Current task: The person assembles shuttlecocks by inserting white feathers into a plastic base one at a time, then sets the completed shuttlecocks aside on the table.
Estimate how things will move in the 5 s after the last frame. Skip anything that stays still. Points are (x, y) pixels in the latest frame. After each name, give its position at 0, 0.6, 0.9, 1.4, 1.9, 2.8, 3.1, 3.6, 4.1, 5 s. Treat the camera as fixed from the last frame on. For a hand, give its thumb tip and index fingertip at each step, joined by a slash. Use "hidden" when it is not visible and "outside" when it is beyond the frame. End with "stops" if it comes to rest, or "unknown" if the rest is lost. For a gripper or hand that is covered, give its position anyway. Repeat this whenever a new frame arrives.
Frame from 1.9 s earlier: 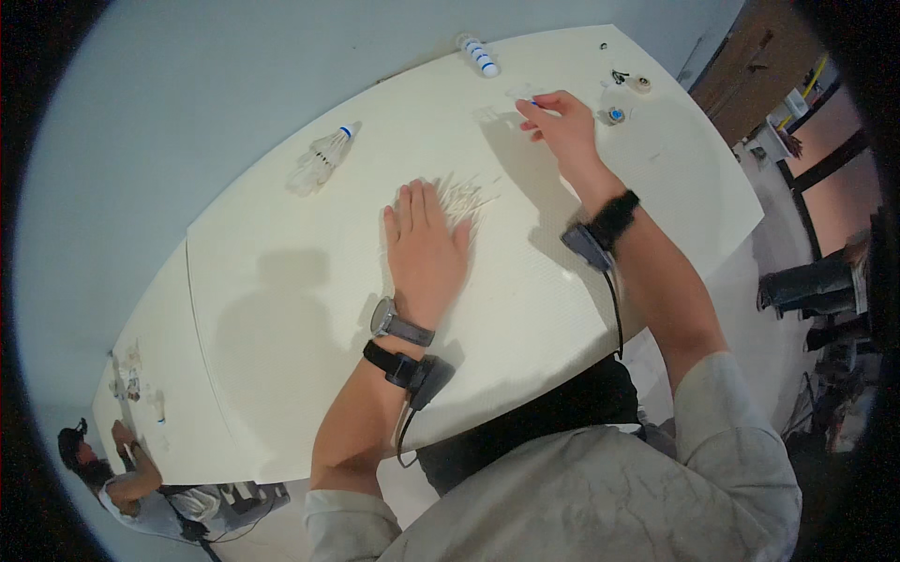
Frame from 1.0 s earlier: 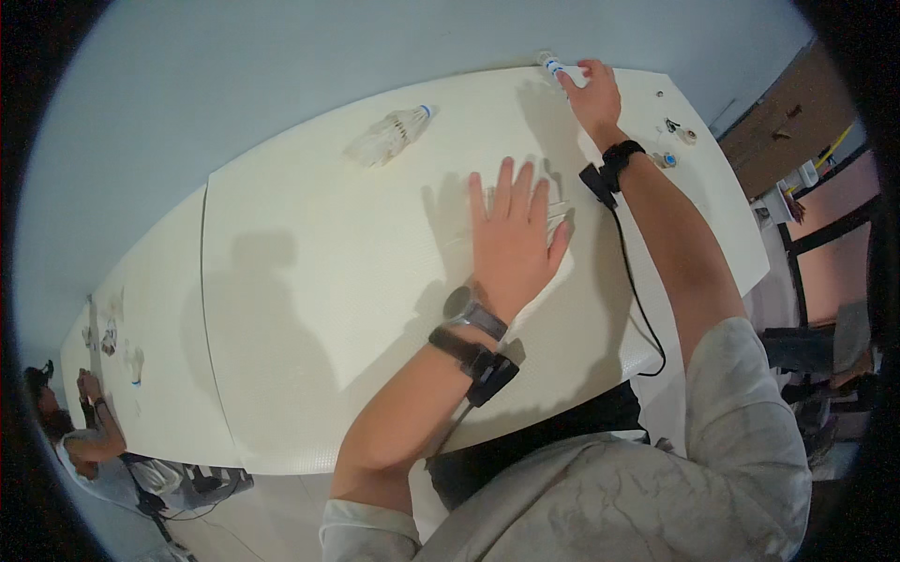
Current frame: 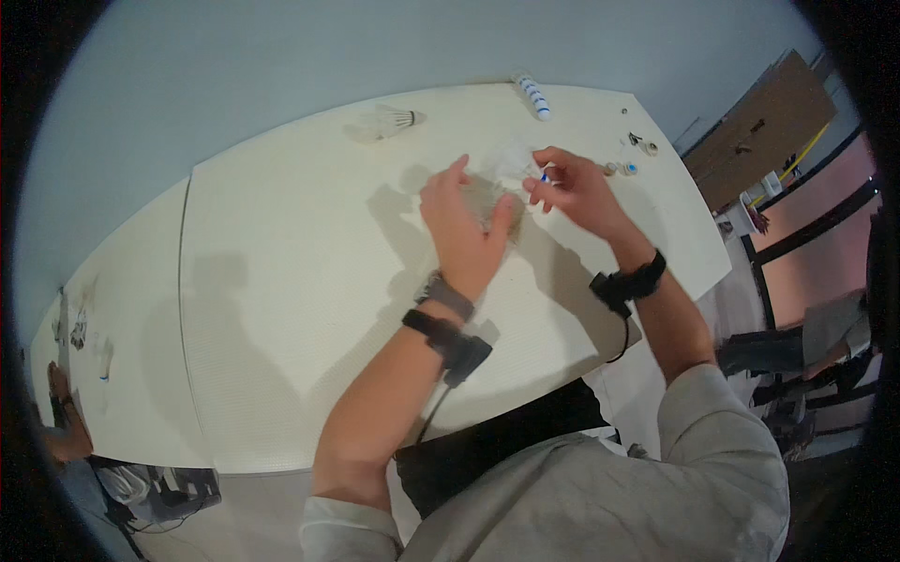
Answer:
white shuttlecock with blue band: (529, 171) (525, 193) (530, 190) (546, 177) (558, 173) (538, 194) (548, 190) (564, 173) (550, 185) (553, 182)
left hand: (503, 199)/(476, 168) (487, 212)/(481, 203) (487, 210)/(484, 207) (469, 201)/(468, 203) (479, 201)/(479, 195) (488, 208)/(481, 221) (480, 200)/(475, 213) (475, 208)/(464, 212) (488, 214)/(486, 196) (470, 200)/(466, 217)
right hand: (526, 185)/(526, 166) (517, 209)/(515, 187) (518, 208)/(518, 186) (531, 189)/(528, 176) (552, 174)/(543, 169) (526, 199)/(522, 198) (535, 189)/(530, 193) (553, 170)/(543, 177) (537, 186)/(528, 183) (540, 196)/(534, 175)

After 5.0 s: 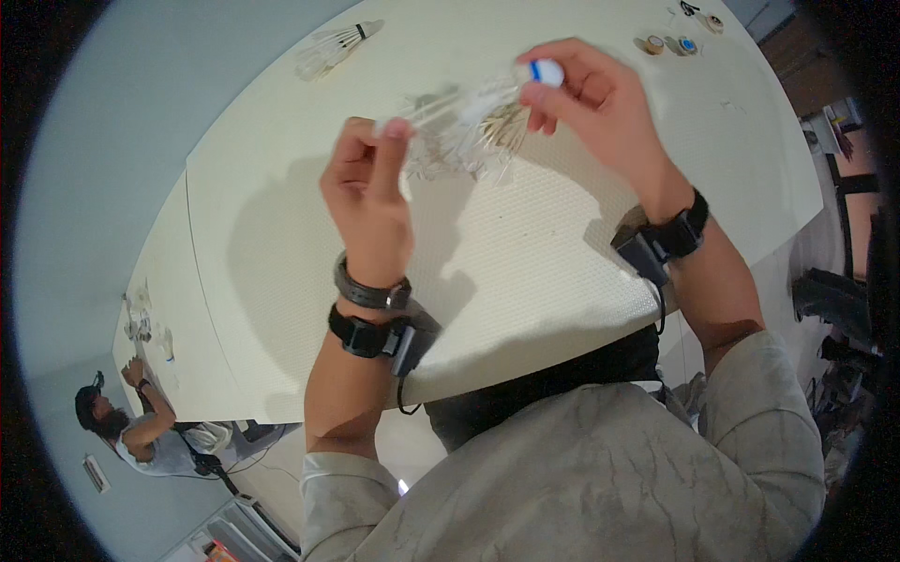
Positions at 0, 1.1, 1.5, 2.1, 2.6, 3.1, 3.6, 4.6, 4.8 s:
white shuttlecock with blue band: (517, 81) (491, 103) (491, 117) (521, 75) (497, 108) (542, 42) (498, 101) (491, 111) (513, 95)
left hand: (413, 128)/(414, 151) (450, 137)/(443, 134) (440, 132)/(429, 143) (419, 117)/(421, 113) (444, 132)/(445, 140) (411, 120)/(408, 113) (445, 134)/(444, 142) (441, 127)/(432, 143) (405, 118)/(404, 137)
right hand: (527, 98)/(515, 68) (501, 127)/(497, 100) (500, 141)/(494, 107) (527, 97)/(519, 62) (512, 125)/(497, 92) (546, 64)/(537, 32) (504, 126)/(499, 96) (500, 124)/(497, 111) (515, 102)/(513, 94)

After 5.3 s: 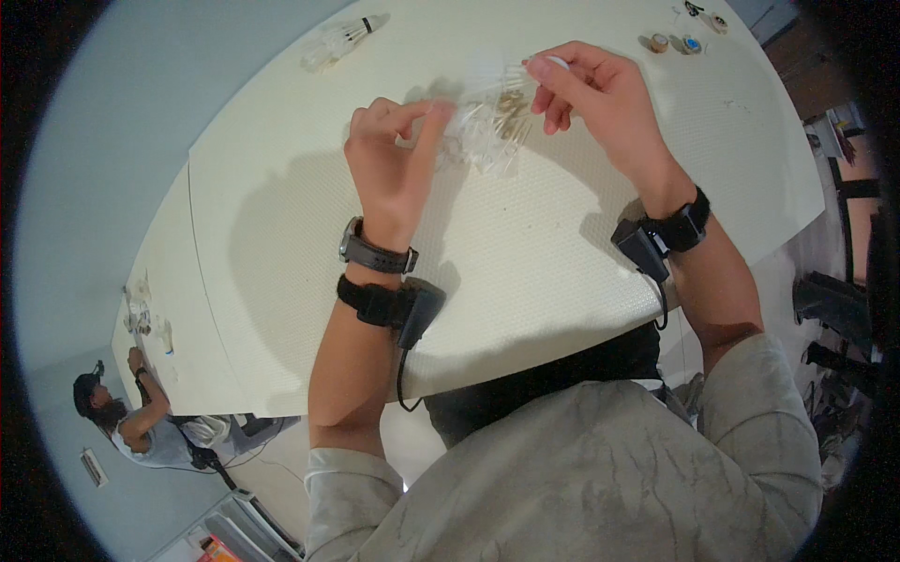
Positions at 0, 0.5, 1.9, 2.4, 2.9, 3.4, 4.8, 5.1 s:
white shuttlecock with blue band: (522, 70) (503, 95) (536, 52) (504, 87) (497, 104) (542, 52) (571, 36) (566, 30)
left hand: (439, 113)/(433, 114) (444, 114)/(447, 116) (434, 112)/(426, 113) (466, 125)/(456, 111) (455, 127)/(449, 145) (444, 108)/(432, 106) (402, 107)/(407, 116) (457, 113)/(440, 104)
right hand: (532, 70)/(525, 75) (512, 92)/(512, 100) (558, 49)/(536, 36) (522, 87)/(504, 75) (509, 103)/(498, 99) (557, 38)/(539, 47) (543, 64)/(543, 42) (547, 47)/(549, 32)

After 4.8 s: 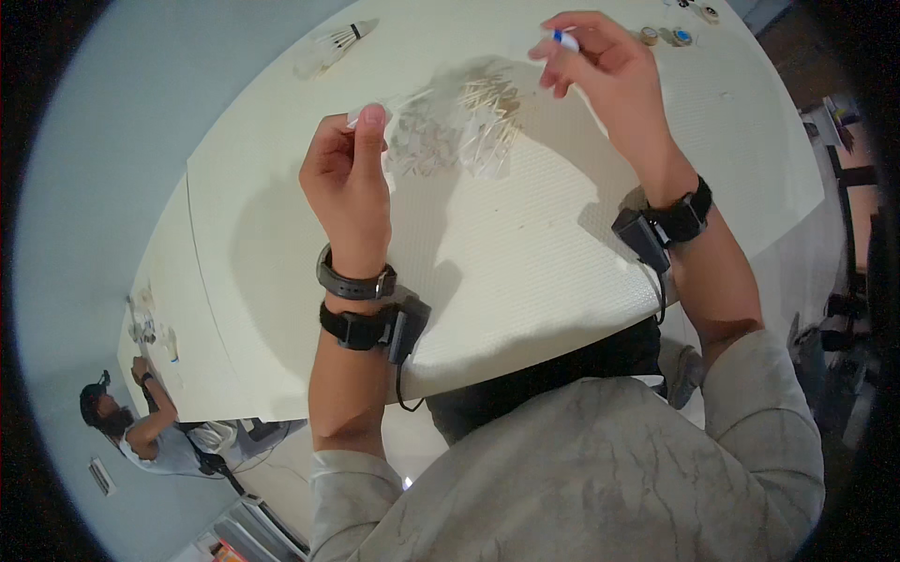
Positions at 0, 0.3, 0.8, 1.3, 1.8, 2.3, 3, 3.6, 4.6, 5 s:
white shuttlecock with blue band: (555, 38) (551, 32) (571, 20) outside outside outside outside outside hidden hidden
white shuttlecock with black band: (345, 37) (345, 37) (345, 37) (345, 37) (345, 37) (345, 38) (444, 81) (474, 105) (483, 96) (474, 113)
left hand: (390, 116)/(396, 125) (447, 118)/(430, 111) (409, 115)/(391, 87) (405, 112)/(382, 91) (399, 112)/(379, 94) (399, 120)/(377, 100) (437, 127)/(404, 107) (416, 132)/(407, 144) (439, 143)/(425, 128) (440, 134)/(440, 149)
right hand: (530, 66)/(530, 43) (534, 48)/(536, 32) (555, 30)/(568, 29) outside outside (369, 37)/(353, 22) (477, 97)/(473, 71) (492, 114)/(486, 99) (503, 80)/(494, 80) (492, 103)/(488, 102)

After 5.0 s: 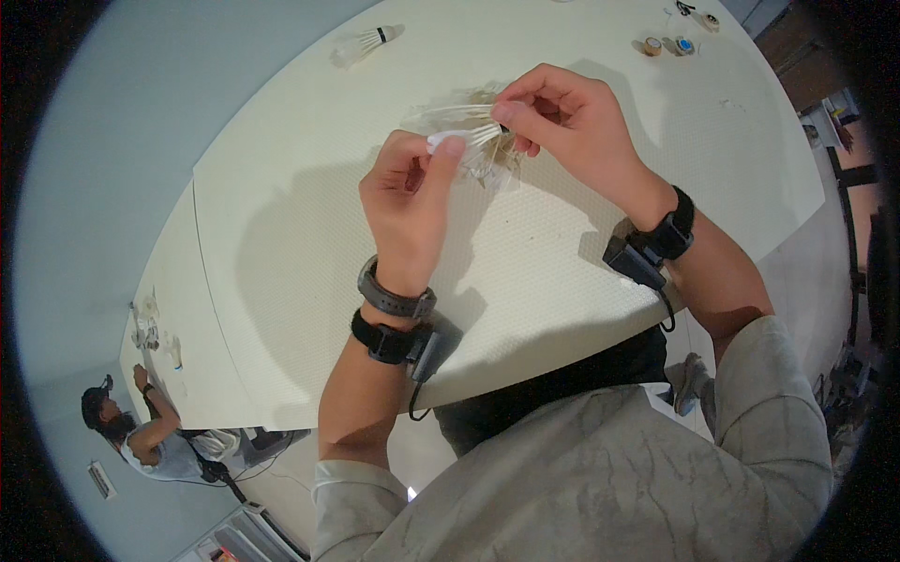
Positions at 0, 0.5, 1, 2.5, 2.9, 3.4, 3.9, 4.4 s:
white shuttlecock with black band: (487, 124) (518, 88) (524, 80) (525, 87) (493, 118) (524, 78) (522, 76) (498, 120)
left hand: (452, 144)/(452, 158) (409, 135)/(404, 153) (442, 141)/(422, 116) (455, 144)/(433, 115) (453, 142)/(449, 145) (388, 129)/(397, 140) (443, 136)/(435, 138) (451, 142)/(449, 139)
right hand: (503, 114)/(498, 113) (529, 67)/(531, 88) (543, 53)/(538, 73) (541, 53)/(524, 82) (503, 94)/(498, 110) (541, 58)/(523, 67) (541, 47)/(528, 84) (501, 99)/(510, 126)

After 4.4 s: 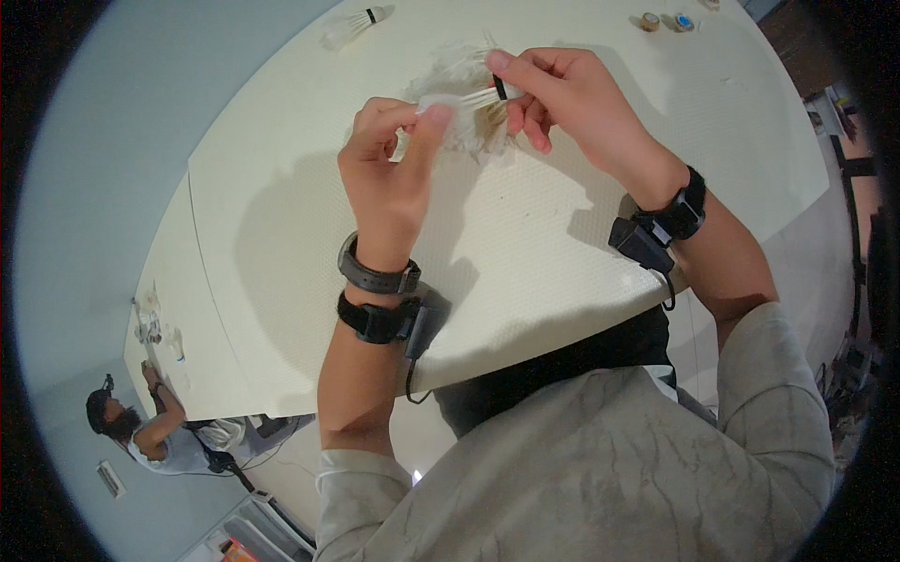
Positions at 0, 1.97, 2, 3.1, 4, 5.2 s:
white shuttlecock with black band: (484, 91) (512, 60) (511, 63) outside (687, 51) (677, 52)
white shuttlecock with black band: (359, 22) (359, 22) (359, 22) (359, 22) (359, 22) (460, 83)
left hand: (441, 119)/(439, 115) (402, 102)/(405, 113) (394, 101)/(405, 112) (419, 103)/(409, 132) (344, 107)/(375, 112) (391, 109)/(391, 97)
right hand: (490, 73)/(502, 102) (512, 35)/(539, 83) (511, 35)/(537, 83) (561, 3)/outside (683, 61)/(693, 54) (490, 112)/(491, 87)

